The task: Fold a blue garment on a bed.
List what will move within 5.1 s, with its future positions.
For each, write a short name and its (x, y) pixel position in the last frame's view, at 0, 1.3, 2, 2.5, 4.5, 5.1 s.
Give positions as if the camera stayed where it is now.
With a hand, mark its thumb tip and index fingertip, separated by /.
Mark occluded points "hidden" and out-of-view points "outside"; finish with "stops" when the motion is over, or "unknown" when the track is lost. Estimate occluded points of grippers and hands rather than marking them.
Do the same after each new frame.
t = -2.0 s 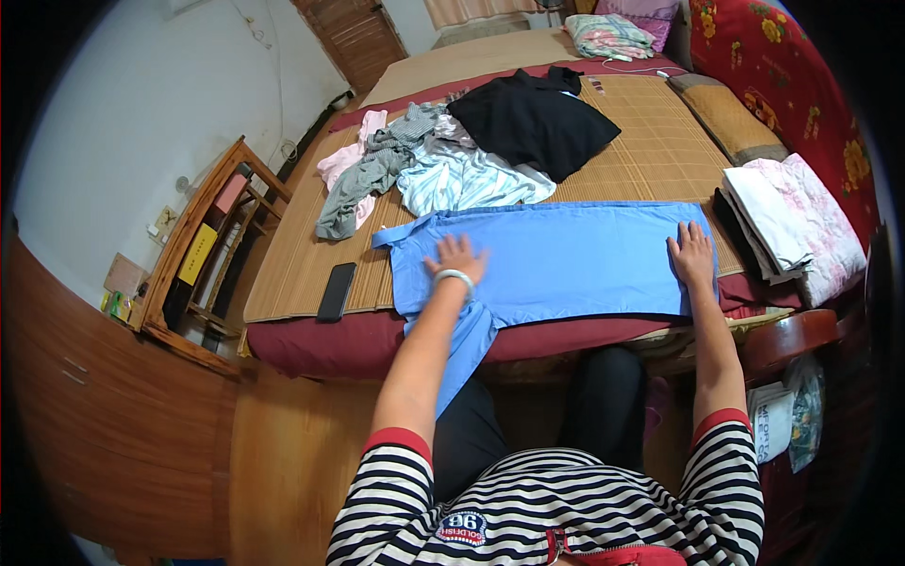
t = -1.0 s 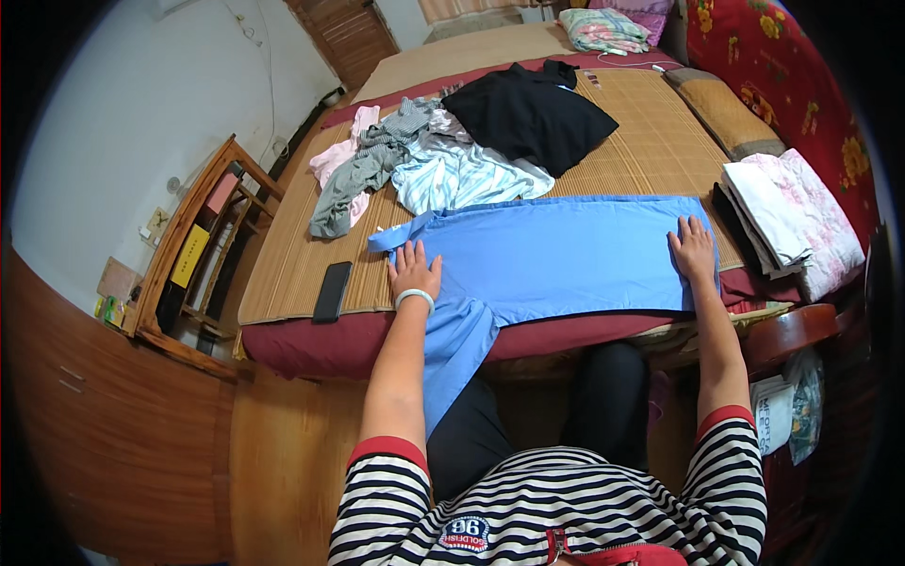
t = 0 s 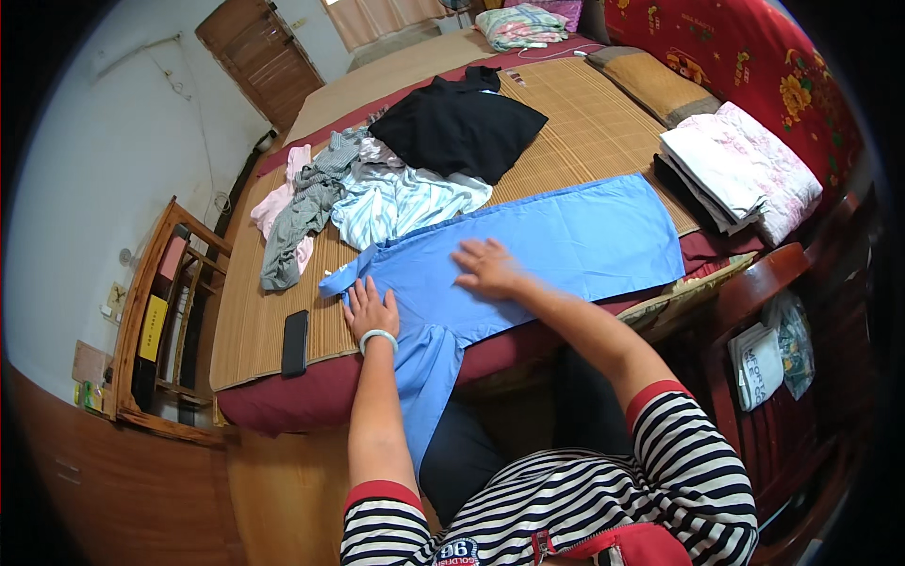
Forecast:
light blue long-sleeved shirt: (503, 263) (503, 263) (503, 263) (503, 263) (408, 424) (425, 350)
left hand: (389, 292)/(366, 279) (557, 274)/(534, 241) (409, 277)/(383, 261) (390, 313)/(384, 296) (586, 513)/(583, 495) (456, 336)/(471, 331)
right hand: (457, 282)/(455, 254) (627, 208)/(639, 188) (630, 208)/(641, 187) unknown

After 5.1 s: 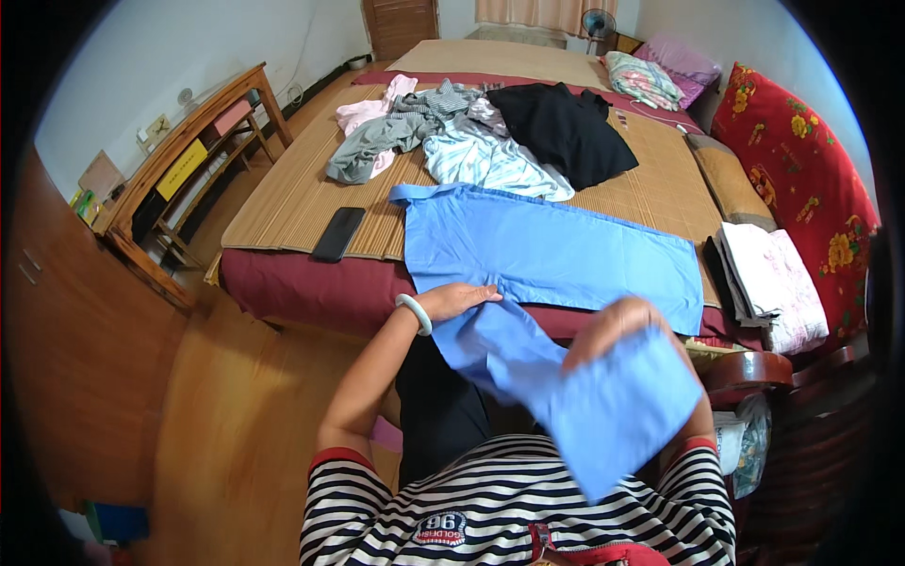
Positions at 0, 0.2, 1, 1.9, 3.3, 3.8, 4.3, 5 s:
left hand: (493, 293)/(499, 299) (464, 272)/(469, 274) (430, 247)/(424, 259) (431, 246)/(421, 234) (508, 269)/(493, 235) (509, 269)/(494, 237) (437, 234)/(448, 235) (453, 254)/(450, 242)
right hand: (642, 349)/(583, 362) (574, 140)/(553, 129) (556, 146)/(560, 159) (526, 278)/(517, 272) (537, 155)/(544, 156) (530, 132)/(529, 119) (451, 281)/(447, 260) (521, 232)/(530, 214)

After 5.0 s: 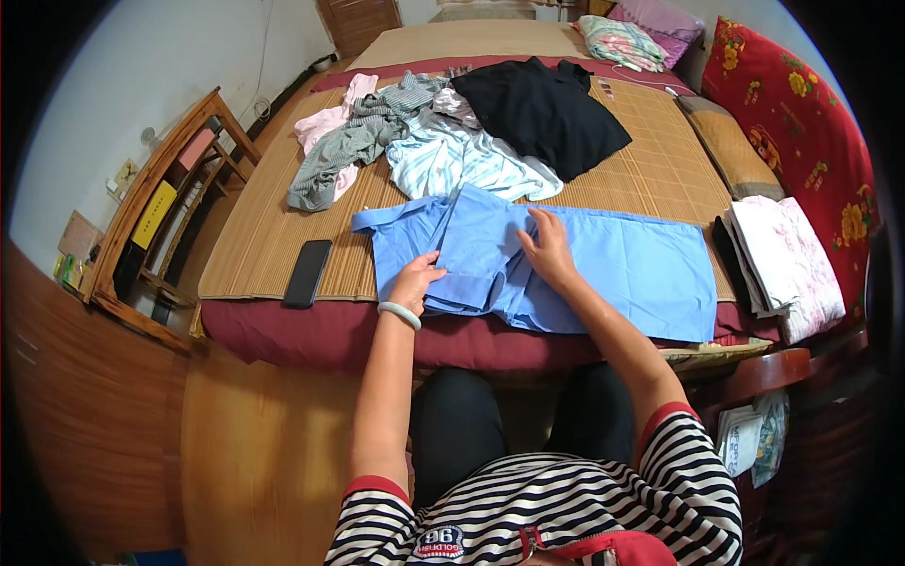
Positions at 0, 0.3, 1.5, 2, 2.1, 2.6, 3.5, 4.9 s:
light blue long-sleeved shirt: (529, 269) (534, 265) (539, 261) (536, 268) (535, 269) (544, 268) stops
left hand: (444, 270)/(440, 253) (439, 253)/(440, 241) (455, 284)/(453, 270) (436, 283)/(427, 260) (433, 282)/(427, 260) (433, 267)/(434, 256) (434, 235)/(433, 225) (481, 149)/(484, 146)
right hand: (518, 237)/(526, 215) (498, 316)/(505, 304) (454, 247)/(463, 226) (483, 223)/(496, 197) (500, 231)/(512, 203) (520, 267)/(523, 221) (494, 331)/(497, 331) (501, 228)/(502, 206)

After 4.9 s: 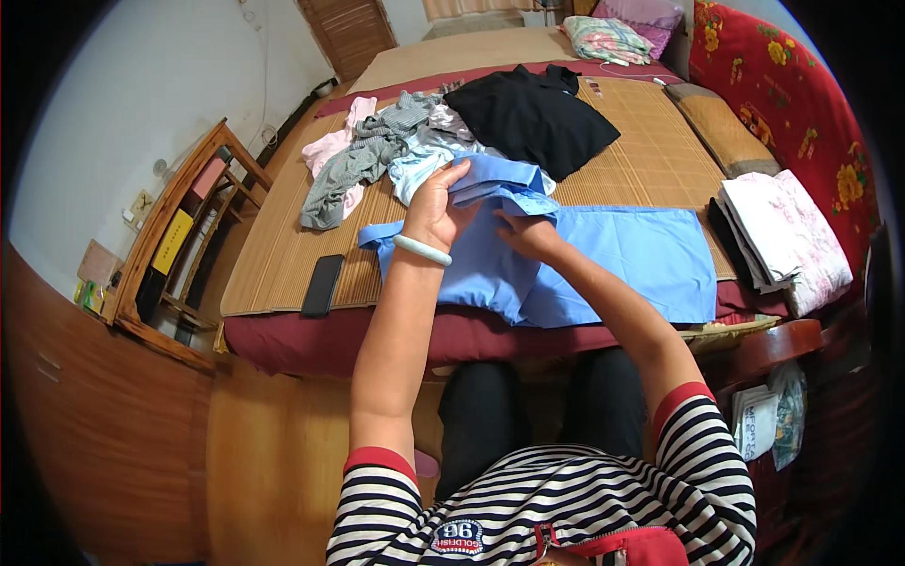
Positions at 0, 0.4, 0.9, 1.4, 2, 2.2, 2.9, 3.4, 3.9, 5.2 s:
light blue long-sleeved shirt: (537, 260) (536, 264) (540, 261) (542, 261) (536, 264) (539, 263) (532, 268) (536, 264) (556, 262) (556, 262)
left hand: (464, 160)/(466, 156) (467, 223)/(467, 215) (465, 258)/(451, 246) (467, 267)/(453, 250) (427, 261)/(419, 278) (421, 277)/(407, 294) (411, 304)/(408, 306) (416, 285)/(408, 278) (488, 296)/(471, 266) (468, 276)/(451, 254)
right hand: (496, 231)/(495, 211) (506, 252)/(504, 227) (526, 277)/(524, 272) (505, 276)/(518, 268) (512, 287)/(515, 295) (513, 293)/(521, 303) (469, 242)/(476, 235) (468, 273)/(475, 242) (485, 237)/(492, 213) (637, 269)/(653, 250)

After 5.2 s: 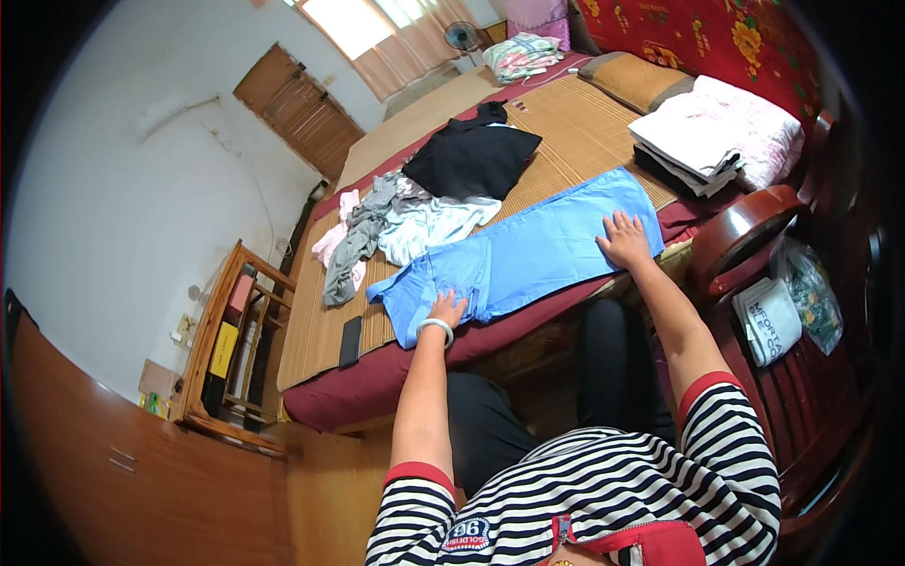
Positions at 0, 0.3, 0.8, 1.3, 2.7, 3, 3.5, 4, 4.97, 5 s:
left hand: (465, 300)/(450, 289) (468, 299)/(452, 290) (472, 304)/(460, 295) (460, 288)/(446, 297) (542, 289)/(524, 263) (542, 287)/(521, 261) (518, 267)/(512, 254) (471, 288)/(453, 274) (501, 281)/(484, 262) (502, 282)/(486, 263)
right hand: (597, 239)/(607, 217) (603, 245)/(613, 221) (591, 240)/(618, 212) (539, 252)/(550, 226) (542, 262)/(540, 242) (616, 210)/(628, 191) (543, 275)/(545, 250) (569, 243)/(574, 220) (527, 282)/(524, 255) (528, 276)/(527, 249)

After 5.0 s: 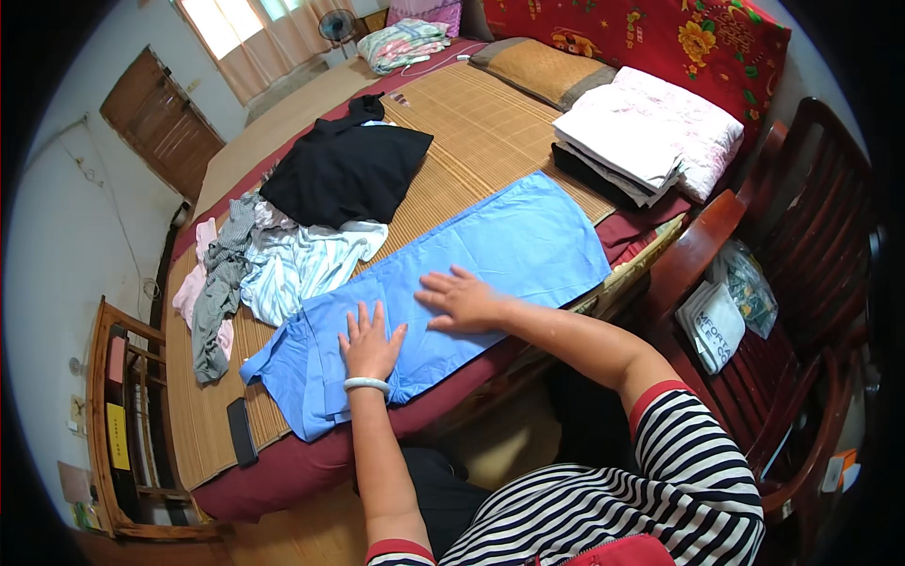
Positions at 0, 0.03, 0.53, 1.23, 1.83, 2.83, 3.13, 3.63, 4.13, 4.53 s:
left hand: (398, 329)/(372, 306) (400, 330)/(374, 306) (339, 351)/(311, 341) (373, 332)/(347, 318) (354, 335)/(319, 324) (348, 338)/(315, 329) (407, 332)/(377, 309) (347, 349)/(319, 338) (381, 317)/(354, 300) (358, 330)/(335, 320)
right hand: (433, 327)/(422, 290) (433, 319)/(425, 283) (529, 221)/(543, 196) (453, 305)/(443, 273) (491, 245)/(493, 219) (492, 247)/(501, 223) (431, 353)/(415, 321) (520, 233)/(530, 207) (424, 313)/(414, 283) (463, 249)/(469, 220)

